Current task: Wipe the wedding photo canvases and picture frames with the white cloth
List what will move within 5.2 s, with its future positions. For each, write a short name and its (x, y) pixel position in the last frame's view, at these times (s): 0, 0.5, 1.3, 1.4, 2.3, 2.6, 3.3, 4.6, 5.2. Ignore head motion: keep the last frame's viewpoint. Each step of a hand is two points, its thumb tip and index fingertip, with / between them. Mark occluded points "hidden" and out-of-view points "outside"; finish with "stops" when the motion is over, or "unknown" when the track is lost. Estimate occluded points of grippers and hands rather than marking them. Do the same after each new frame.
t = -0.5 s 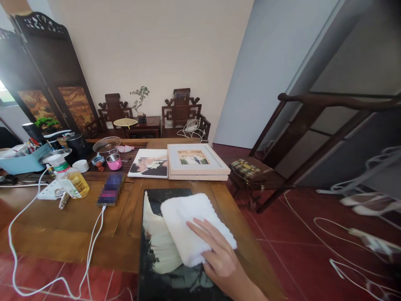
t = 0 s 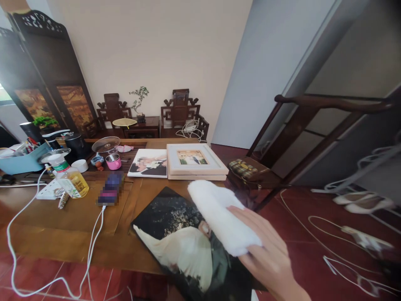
folded white cloth: (222, 216) (222, 220) (220, 182) (220, 189) (215, 211) (225, 251) (223, 229) (211, 209) (214, 240)
dark wedding photo canvas: hidden (185, 236) (182, 224) (183, 223) (180, 220) stops
right hand: (238, 238)/(243, 255) (230, 239)/(222, 244) (231, 198)/(216, 197) (225, 206)/(210, 205) (223, 236)/(215, 242) (237, 282)/(234, 296) (228, 256)/(222, 263) (213, 233)/(206, 235) (217, 268)/(216, 278)

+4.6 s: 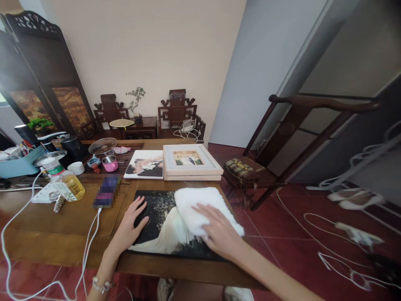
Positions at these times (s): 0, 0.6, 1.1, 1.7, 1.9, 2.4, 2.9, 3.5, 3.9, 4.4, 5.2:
folded white cloth: (206, 210) (208, 240) (204, 205) (198, 225) (197, 199) (207, 227) (199, 195) (200, 203) (199, 199) (205, 209) (210, 206)
right hand: (207, 234)/(200, 235) (210, 268)/(210, 278) (207, 225)/(201, 227) (215, 254)/(209, 254) (199, 220)/(192, 219) (215, 258)/(212, 264) (197, 213)/(193, 216) (200, 224)/(194, 226) (199, 219)/(193, 220) (207, 235)/(200, 236) (215, 231)/(211, 237)

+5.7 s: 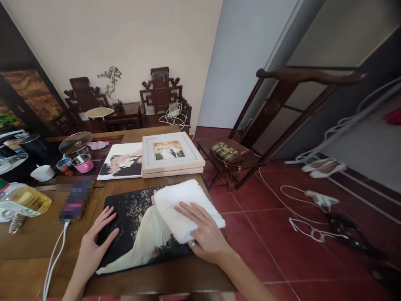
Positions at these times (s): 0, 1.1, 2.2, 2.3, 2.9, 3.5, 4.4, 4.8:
folded white cloth: (187, 209) (184, 226) (187, 221) (183, 215) (178, 198) (176, 199) (178, 194) (184, 236)
dark wedding photo canvas: (152, 226) hidden (145, 231) (143, 227) (146, 224) (148, 223) stops
right hand: (191, 237)/(190, 245) (181, 245)/(175, 245) (181, 241)/(176, 241) (180, 237)/(175, 235) (182, 224)/(169, 218) (168, 217)/(163, 213) (172, 212)/(169, 209) (184, 268)/(184, 272)

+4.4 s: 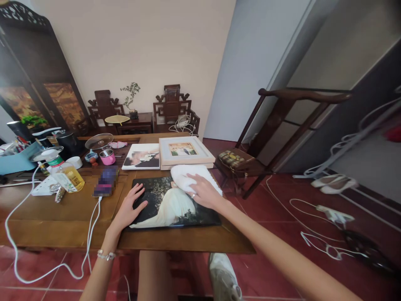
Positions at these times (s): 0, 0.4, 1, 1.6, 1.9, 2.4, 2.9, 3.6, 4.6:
folded white cloth: (194, 179) (201, 209) (200, 202) (198, 182) (202, 213) (196, 181) (189, 196) (184, 209) (194, 192)
right hand: (189, 192)/(186, 192) (201, 232)/(201, 237) (196, 223)/(193, 225) (189, 195)/(186, 193) (201, 238)/(197, 242) (187, 193)/(185, 193) (185, 217)/(183, 216) (183, 237)/(181, 236) (196, 214)/(195, 215)

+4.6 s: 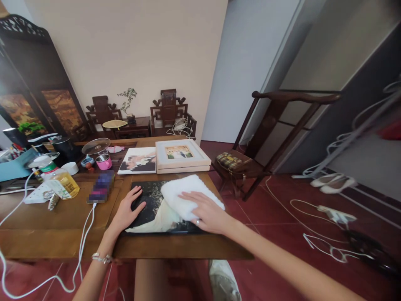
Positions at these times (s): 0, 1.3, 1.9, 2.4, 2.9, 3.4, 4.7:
folded white cloth: (190, 196) (200, 209) (193, 186) (200, 201) (202, 207) (195, 186) (179, 210)
right hand: (192, 219)/(191, 220) (210, 239)/(206, 240) (189, 202)/(189, 203) (199, 222)/(200, 225) (196, 229)/(196, 232) (188, 199)/(187, 201) (181, 235)/(180, 235)

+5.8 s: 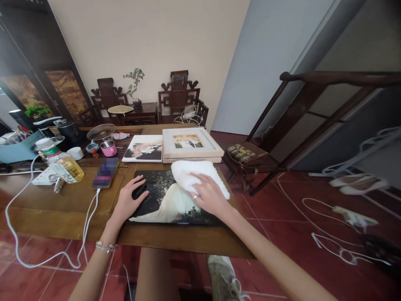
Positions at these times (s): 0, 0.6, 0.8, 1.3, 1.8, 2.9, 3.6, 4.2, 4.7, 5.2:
folded white cloth: (198, 178) (188, 189) (196, 178) (181, 197) (203, 179) (204, 198) (201, 182) (203, 190) (210, 204) (197, 175)
right hand: (189, 192)/(188, 192) (184, 206)/(184, 209) (188, 192)/(188, 193) (178, 223)/(177, 223) (195, 192)/(194, 192) (198, 222)/(198, 225) (196, 199)/(195, 202) (199, 206)/(200, 210) (208, 225)/(209, 232) (191, 189)/(192, 190)

